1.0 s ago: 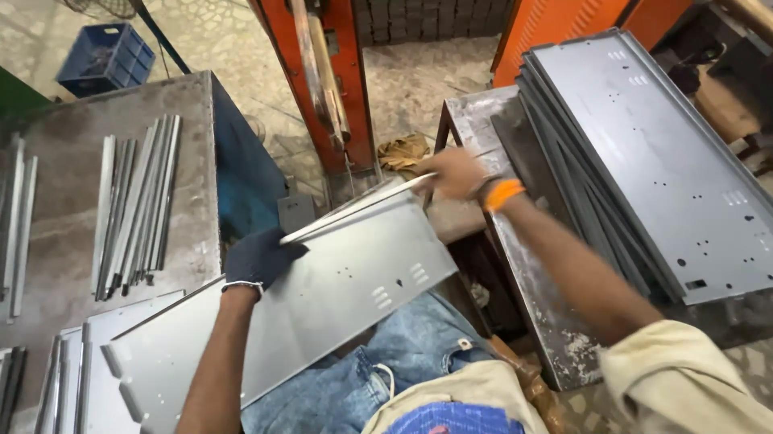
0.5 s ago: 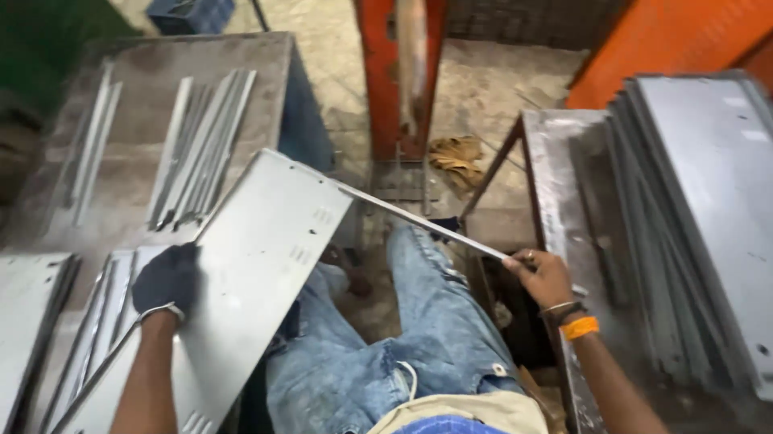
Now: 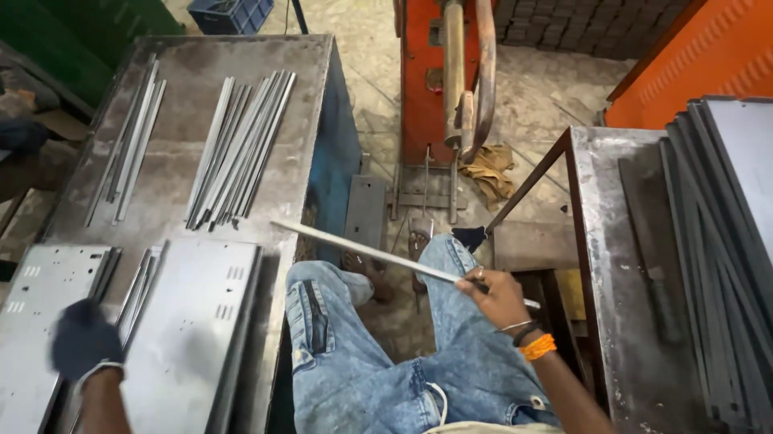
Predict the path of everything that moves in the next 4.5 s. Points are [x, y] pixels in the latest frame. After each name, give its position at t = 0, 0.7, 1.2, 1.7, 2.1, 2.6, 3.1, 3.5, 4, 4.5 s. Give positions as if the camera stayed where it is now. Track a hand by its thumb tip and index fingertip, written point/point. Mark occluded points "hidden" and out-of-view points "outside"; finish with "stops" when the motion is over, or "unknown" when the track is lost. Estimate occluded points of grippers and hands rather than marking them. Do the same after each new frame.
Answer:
long thin metal strip: [405, 263] [527, 245] [556, 263] [665, 223] [751, 236] outside [699, 120] [557, 111] [573, 125] [508, 91]
grey vented sheet metal panel: [749, 181] [749, 181] [749, 181] [749, 181] [749, 181] [737, 271] [580, 181] [460, 171] stops
left hand: [109, 306]/[108, 309] [315, 305]/[319, 296] unknown
right hand: [459, 285]/[464, 282] [544, 274]/[550, 288] [564, 284]/[565, 294] [678, 252]/[678, 241] [747, 260]/[766, 258] outside [642, 191]/[649, 174] [589, 176]/[583, 173] [600, 136]/[610, 130] [532, 97]/[544, 93]

